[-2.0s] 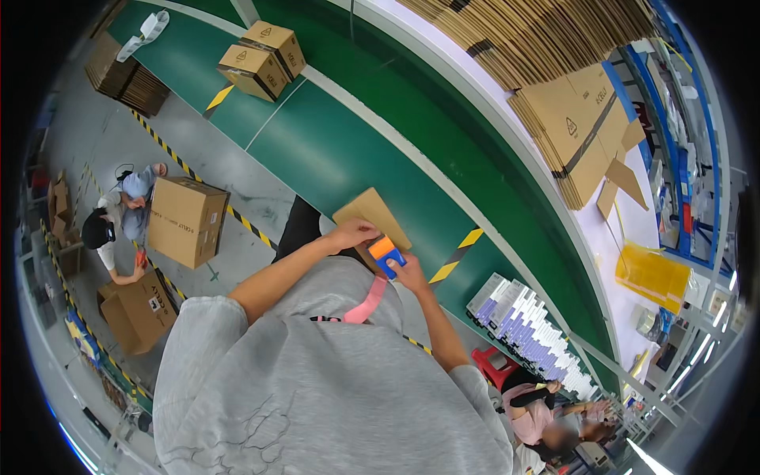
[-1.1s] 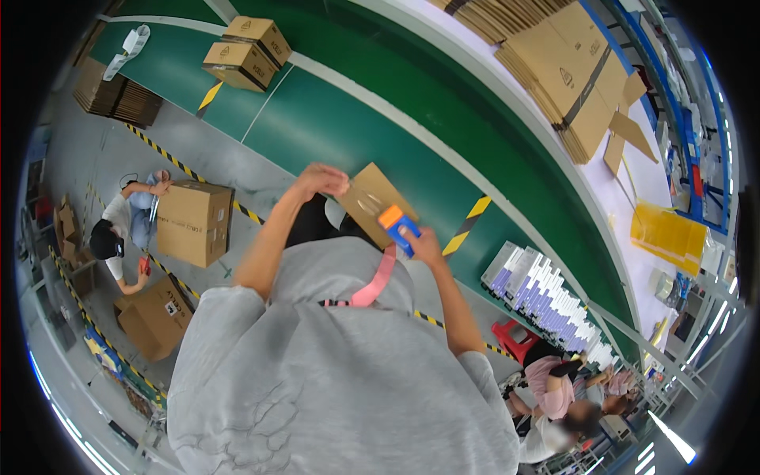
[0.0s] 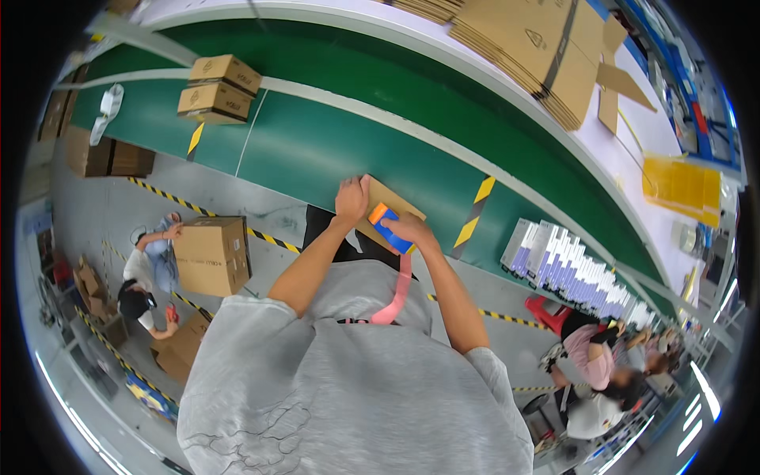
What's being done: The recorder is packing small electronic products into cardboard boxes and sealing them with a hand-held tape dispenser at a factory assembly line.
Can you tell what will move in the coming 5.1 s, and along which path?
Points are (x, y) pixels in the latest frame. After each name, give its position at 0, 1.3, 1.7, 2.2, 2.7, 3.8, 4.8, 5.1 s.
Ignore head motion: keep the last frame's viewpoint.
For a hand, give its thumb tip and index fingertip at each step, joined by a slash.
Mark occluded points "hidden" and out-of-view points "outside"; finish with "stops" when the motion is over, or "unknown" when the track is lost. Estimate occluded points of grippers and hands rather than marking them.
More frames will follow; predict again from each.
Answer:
blue and orange tape dispenser: (391, 228) (418, 242) (400, 223) (418, 206) (436, 229) (458, 242) stops
small cardboard box: (389, 215) (381, 217) (357, 202) (274, 151) (222, 141) stops
small cardboard box: (531, 45) (531, 45) (531, 45) (531, 45) (531, 45) (531, 45) (613, 66) (615, 68)
left hand: (365, 181)/(362, 182) (357, 173)/(354, 176) (346, 162)/(340, 158) (268, 167)/(255, 128) (442, 338)/(449, 331) (605, 121)/(622, 98) (605, 120)/(602, 85) (615, 123)/(616, 93)
right hand: (382, 217)/(394, 232) (408, 242)/(414, 258) (404, 216)/(392, 225) (422, 200)/(413, 208) (439, 225)/(429, 232) (463, 238)/(449, 245) (460, 241)/(446, 247) (466, 241)/(452, 249)

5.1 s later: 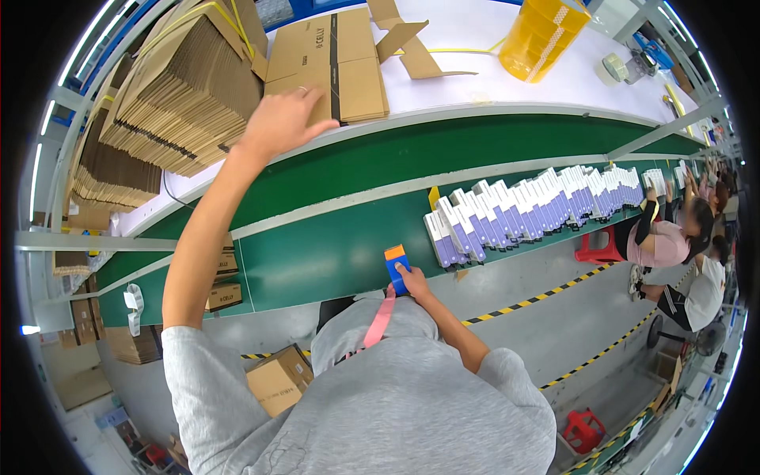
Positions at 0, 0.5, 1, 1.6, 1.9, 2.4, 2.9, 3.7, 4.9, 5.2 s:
blue and orange tape dispenser: (398, 268) (392, 258) (390, 244) (384, 225) (392, 221) (398, 227) (393, 236) (407, 254) (367, 225) (355, 228)
small cardboard box: hidden (254, 51) (345, 266) (369, 248) (375, 247) (361, 242) (348, 256) (360, 268) stops
small cardboard box: (327, 68) (255, 46) (339, 261) (356, 248) (320, 244) (291, 247) stops
left hand: (328, 113)/(316, 95) (245, 92)/(232, 97) (324, 317)/(324, 314) (356, 288)/(354, 278) (315, 282)/(315, 283) (370, 286)/(348, 267) (316, 268)/(309, 267) (357, 298)/(332, 261) (357, 279)/(319, 262) (348, 273)/(324, 261)
right hand: (397, 262)/(398, 275) (398, 256)/(386, 262) (391, 252)/(386, 253) (370, 231)/(382, 224) (381, 229)/(390, 221) (390, 235)/(393, 228) (395, 261)/(409, 249) (380, 274)/(404, 269) (364, 242)/(379, 235) (362, 244)/(372, 233)

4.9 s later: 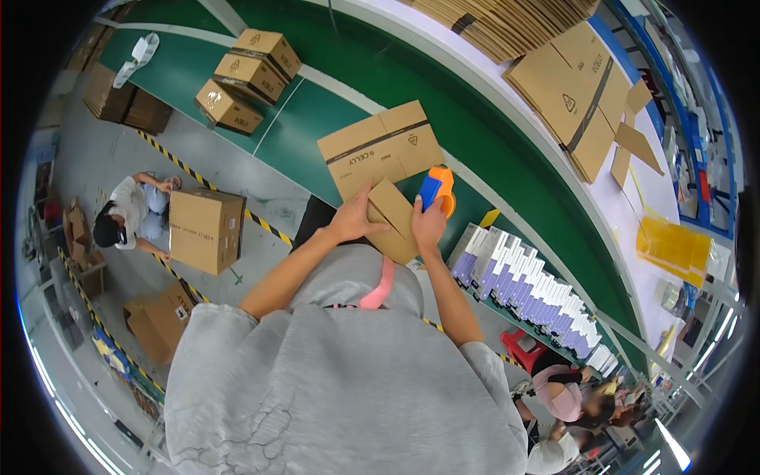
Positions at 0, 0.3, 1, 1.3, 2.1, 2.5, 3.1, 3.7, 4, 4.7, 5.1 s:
blue and orange tape dispenser: (437, 190) (430, 184) (417, 242) (412, 238) (404, 229) (413, 242) (442, 275) (437, 239) (439, 220) stops
small cardboard box: (392, 221) (394, 221) (392, 221) (389, 221) (389, 217) (396, 225) (399, 228) (381, 217) (353, 189) (358, 190) (370, 201)
left hand: (386, 223)/(367, 175) (385, 211)/(372, 179) (397, 221)/(396, 216) (373, 195)/(370, 182) (381, 185)/(380, 184) (392, 193)/(393, 179) (391, 191)/(393, 179) (361, 187)/(361, 176) (377, 206)/(378, 195) (394, 219)/(393, 206) (357, 180)/(353, 163)
right hand: (417, 197)/(431, 203) (418, 199)/(431, 198) (413, 249)/(418, 250) (409, 241)/(416, 251) (401, 226)/(414, 245) (412, 241)/(423, 253) (438, 276)/(453, 289) (417, 245)/(428, 238) (486, 284)/(503, 296) (493, 249)/(523, 261) (487, 255)/(527, 252)

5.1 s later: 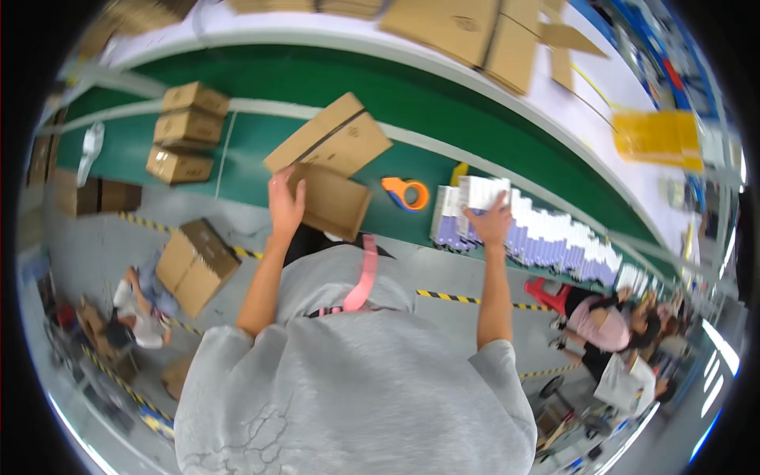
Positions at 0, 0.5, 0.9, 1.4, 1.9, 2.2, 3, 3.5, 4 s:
bunch of white and purple product packs: (484, 202) (369, 183) (315, 200) (330, 192) (333, 198) (330, 201) (325, 199) hidden hidden
left hand: (307, 186)/(297, 172) (294, 196)/(292, 178) (292, 199)/(294, 182) (308, 200)/(300, 183) (301, 205)/(296, 201) (294, 209)/(292, 208) (322, 224)/(310, 212) (335, 195)/(309, 176) (332, 188)/(308, 171)
right hand: (466, 209)/(506, 192) (369, 220)/(396, 164) (329, 228)/(321, 177) (331, 224)/(319, 200) (349, 230)/(348, 200) (357, 227)/(356, 210) (346, 196)/(347, 176) (353, 227)/(346, 206) (396, 201)/(412, 186)

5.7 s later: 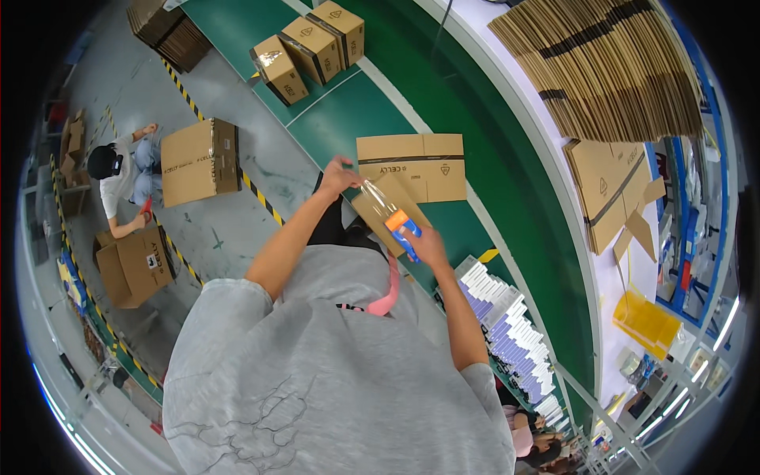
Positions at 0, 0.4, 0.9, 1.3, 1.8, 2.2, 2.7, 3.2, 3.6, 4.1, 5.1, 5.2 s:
blue and orange tape dispenser: (405, 233) (403, 230) (399, 228) (397, 230) (427, 267) (427, 275) (415, 259) (410, 276) (417, 256) (373, 210) (356, 212) (352, 212)
small cardboard box: (389, 213) (389, 211) (390, 216) (392, 216) (395, 219) (392, 221) (393, 222) (390, 222) (387, 220) (336, 173) (271, 94) (268, 91)
left hand: (362, 180)/(352, 164) (364, 182)/(346, 150) (367, 188)/(365, 173) (384, 189)/(376, 189) (384, 182)/(380, 179) (379, 182)/(376, 180) (379, 182)/(376, 184) (380, 179)/(377, 181) (376, 168)/(371, 173) (346, 176)/(366, 122) (252, 93)/(281, 84) (254, 97)/(283, 84)
right hand: (401, 232)/(408, 241) (397, 224)/(412, 236) (393, 223)/(411, 234) (392, 225)/(409, 235) (424, 263)/(435, 273) (425, 270)/(435, 283) (406, 258)/(418, 271) (408, 272)/(412, 287) (424, 255)/(414, 257) (382, 214)/(369, 210) (364, 212)/(352, 211) (361, 213)/(350, 211)

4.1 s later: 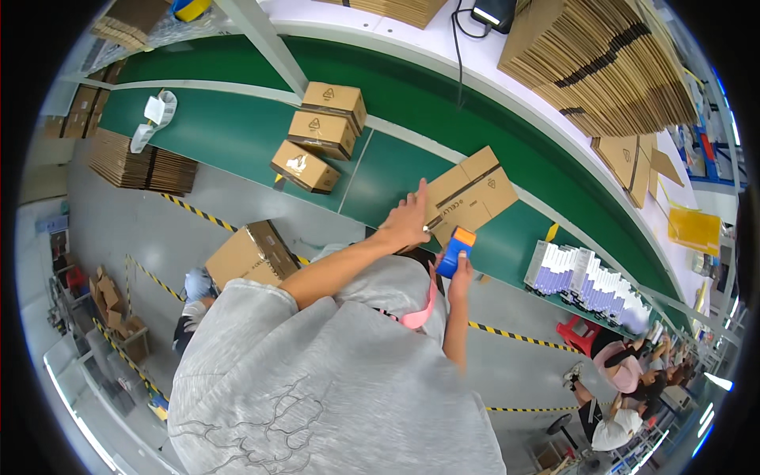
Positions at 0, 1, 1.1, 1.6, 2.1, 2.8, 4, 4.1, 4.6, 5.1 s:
blue and orange tape dispenser: (456, 252) (440, 258) (436, 259) (445, 293) (483, 286) (546, 243) (529, 256) (516, 258) (512, 254) (501, 270)
small cardboard box: (412, 236) (311, 193) (307, 192) stops
small cardboard box: (467, 195) (467, 195) (467, 195) (469, 197) (476, 220) (518, 254) (492, 250) (479, 247) (485, 242) (479, 239)
left hand: (424, 238)/(417, 183) (298, 202)/(322, 184) (303, 206)/(325, 184) (447, 213)/(428, 184) (439, 226)/(428, 216) (473, 273)/(476, 260) (476, 227)/(458, 219) (481, 238)/(462, 218) (475, 277)/(459, 252) (472, 234)/(453, 207)
right hand: (465, 252)/(451, 251) (447, 255)/(434, 257) (444, 257)/(432, 258) (446, 295)/(439, 294) (487, 286)/(476, 283) (538, 237)/(538, 245) (509, 263)/(523, 261) (509, 261)/(514, 262) (509, 250)/(506, 248) (502, 264)/(500, 264)

